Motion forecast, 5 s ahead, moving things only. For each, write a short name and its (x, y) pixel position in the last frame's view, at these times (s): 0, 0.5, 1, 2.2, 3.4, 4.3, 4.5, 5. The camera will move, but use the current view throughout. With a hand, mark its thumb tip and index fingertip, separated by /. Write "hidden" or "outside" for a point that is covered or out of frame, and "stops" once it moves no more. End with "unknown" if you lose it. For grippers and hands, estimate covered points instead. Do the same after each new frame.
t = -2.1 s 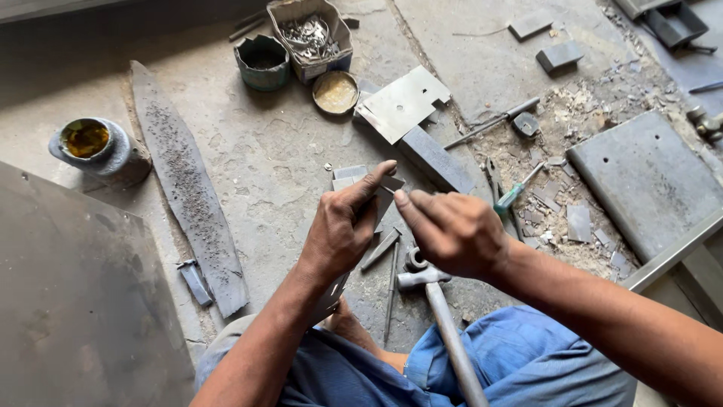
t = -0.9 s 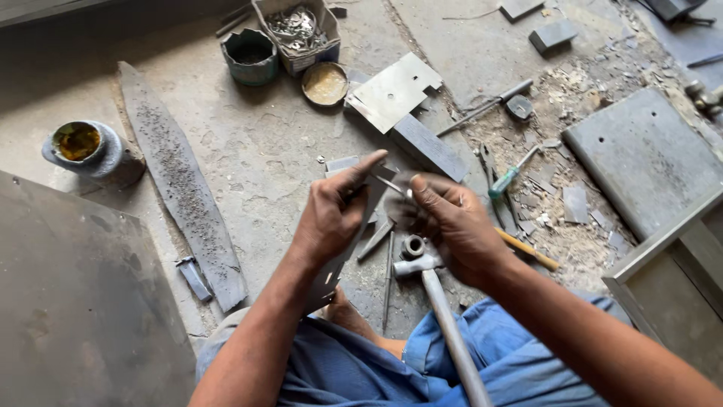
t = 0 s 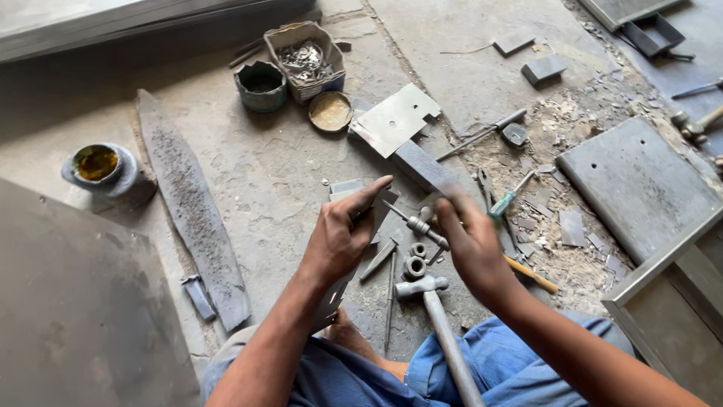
notched sheet metal plate with holes: (345, 274) (345, 269) (346, 270) (351, 266) (346, 261) (362, 249) (361, 251) (354, 257)
T-handle tap wrench: (420, 227) (408, 214) (397, 210) (429, 223) (424, 217) (418, 202) stops
left hand: (370, 211)/(389, 175) (369, 214)/(388, 176) (368, 213)/(385, 177) (375, 215)/(398, 176) (374, 209)/(387, 174) (375, 203)/(374, 166) (376, 205)/(376, 166) (374, 204)/(374, 176)
right hand: (436, 211)/(434, 182) (401, 244)/(400, 199) (419, 243)/(404, 209) (422, 232)/(423, 196) (453, 247)/(465, 206) (437, 257)/(450, 239) (441, 249)/(459, 235) (514, 247)/(543, 243)

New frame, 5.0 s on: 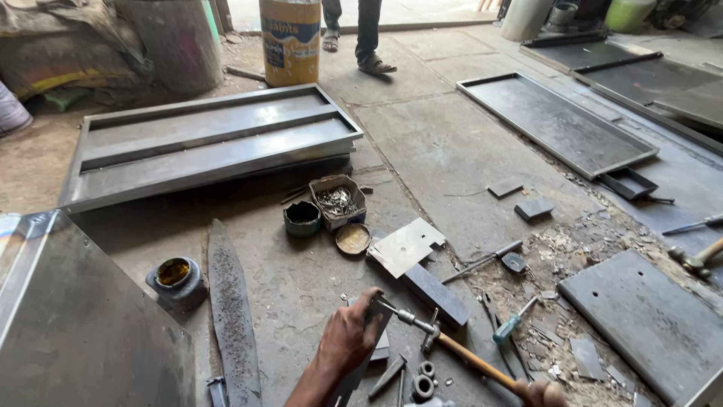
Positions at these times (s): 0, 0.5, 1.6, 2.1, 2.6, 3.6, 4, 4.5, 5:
notched sheet metal plate with holes: (358, 364) (355, 373) (383, 350) (382, 348) (381, 346) (383, 348) (396, 341) (397, 331) hidden
T-handle tap wrench: (411, 319) (414, 320) (415, 324) (441, 347) (427, 328) (427, 324) (430, 333) (433, 345) (434, 357)
left hand: (375, 316)/(375, 292) (384, 316)/(381, 291) (393, 333)/(405, 304) (391, 329)/(411, 305) (387, 338)/(400, 310) (387, 332)/(406, 300) (389, 340)/(411, 311) (391, 333)/(407, 309) (386, 335)/(416, 308)
right hand: (516, 367)/(546, 364) (510, 338)/(547, 317) (418, 356)/(411, 325) (436, 336)/(423, 332) (431, 369)/(434, 332) (427, 361)/(432, 328) (430, 354)/(425, 328) (428, 369)/(443, 334) (430, 351)/(420, 339)

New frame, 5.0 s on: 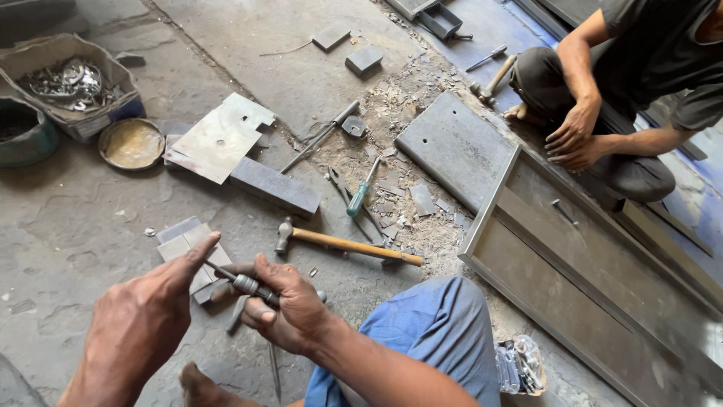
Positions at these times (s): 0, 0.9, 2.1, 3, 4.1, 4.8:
notched sheet metal plate with holes: hidden hidden (158, 289) (157, 277) (148, 267) hidden
T-handle tap wrench: (249, 286) (235, 281) (179, 287) (195, 286) (211, 282) (237, 284)
left hand: (172, 284)/(211, 231) (194, 310)/(191, 233) (144, 295)/(168, 236) (143, 290)/(164, 230) (133, 286)/(94, 212) (139, 284)/(169, 222)
right hand: (238, 285)/(226, 269) (231, 282)/(202, 281) (200, 315)/(196, 267) (195, 303)/(194, 249) (260, 295)/(274, 248) (262, 279)/(253, 263)

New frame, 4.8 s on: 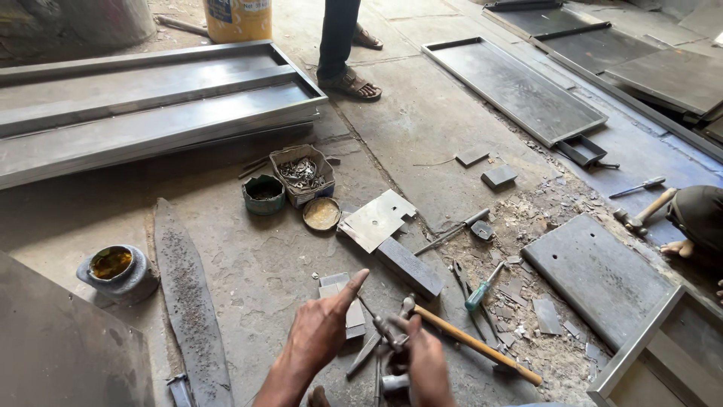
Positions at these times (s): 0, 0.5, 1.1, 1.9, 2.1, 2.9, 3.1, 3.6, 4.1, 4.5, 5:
notched sheet metal plate with holes: hidden hidden hidden hidden hidden (353, 307) (348, 302) (340, 296) hidden hidden hidden
T-handle tap wrench: (384, 328) (388, 324) (387, 324) (387, 330) (389, 333) (387, 325) (384, 320) (375, 316) (379, 324) (381, 329) (375, 325)
left hand: (331, 304)/(360, 267) (331, 308)/(358, 266) (332, 310)/(358, 271) (335, 323)/(363, 281) (344, 328)/(366, 279) (342, 310)/(357, 262) (339, 304)/(352, 257) (335, 299)/(348, 261) (331, 303)/(360, 273) (333, 313)/(361, 281) (323, 312)/(356, 279)
right hand: (405, 329)/(396, 316) (416, 328)/(393, 341) (414, 328)/(405, 320) (409, 336)/(406, 326) (415, 335)/(405, 328) (395, 350)/(394, 312) (413, 340)/(404, 322) (402, 334)/(385, 338) (384, 346)/(374, 331) (384, 345)/(376, 326) (398, 350)/(388, 314)

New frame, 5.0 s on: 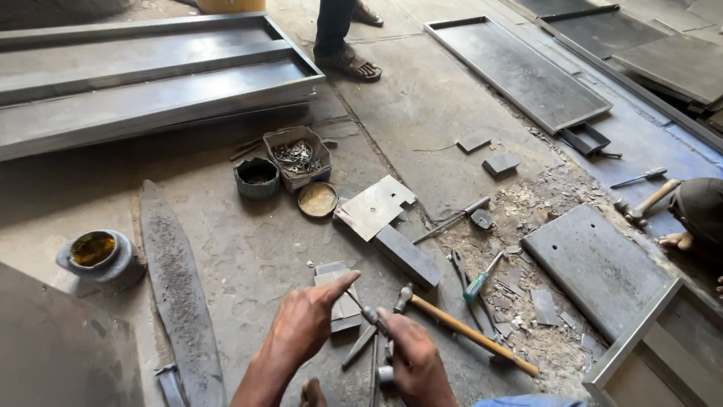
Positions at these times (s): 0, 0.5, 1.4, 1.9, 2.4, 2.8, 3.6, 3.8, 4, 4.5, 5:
T-handle tap wrench: (372, 317) (383, 350) (379, 357) (383, 363) (380, 365) (383, 364) (383, 362) (389, 363) stops
left hand: (319, 302)/(353, 270) (366, 333)/(394, 308) (379, 339)/(405, 322) (373, 343)/(402, 323) (377, 350)/(402, 322) (373, 340)/(402, 321) (370, 338)/(401, 317) (372, 338)/(400, 316) (376, 338)/(405, 316) (371, 333)/(401, 313) (371, 332)/(401, 312)
right hand: (395, 343)/(386, 306) (386, 369)/(379, 358) (382, 371)/(374, 369) (377, 371)/(375, 365) (380, 378)/(376, 374) (381, 371)/(376, 368) (383, 379)/(378, 373) (397, 373)/(379, 366) (390, 376)/(374, 357) (392, 374)/(382, 363) (391, 377)/(379, 370)

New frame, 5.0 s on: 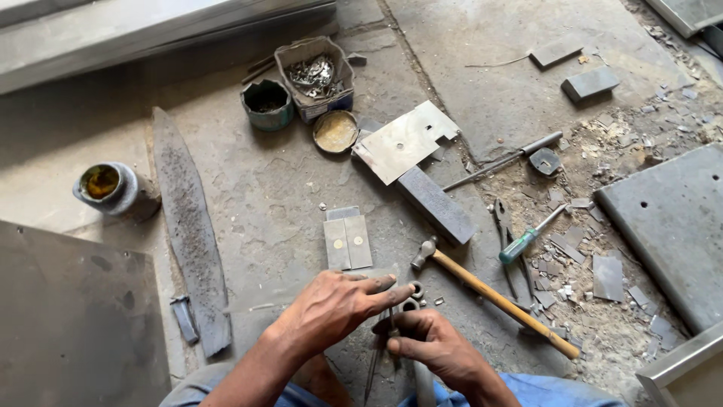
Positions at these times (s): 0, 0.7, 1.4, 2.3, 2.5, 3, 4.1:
notched sheet metal plate with holes: (307, 294) (273, 268) (233, 234) stops
T-handle tap wrench: (393, 332) (387, 329) (397, 315) (489, 283) (548, 290) (389, 390) (436, 374)
notched sheet metal plate with holes: (404, 142) (404, 142) (404, 142) (428, 144) (378, 234) outside (358, 383)
left hand: (370, 301)/(408, 284) (317, 251)/(371, 224) (327, 156)/(328, 160) (374, 120)/(380, 128) (308, 156)/(312, 192) (328, 273)/(338, 313) (388, 329)/(413, 341)
right hand: (389, 350)/(380, 338) (379, 339)/(377, 333) (390, 319)/(385, 314) (509, 271)/(487, 274) (547, 289)/(531, 281) (373, 398)/(372, 356) (430, 388)/(429, 359)

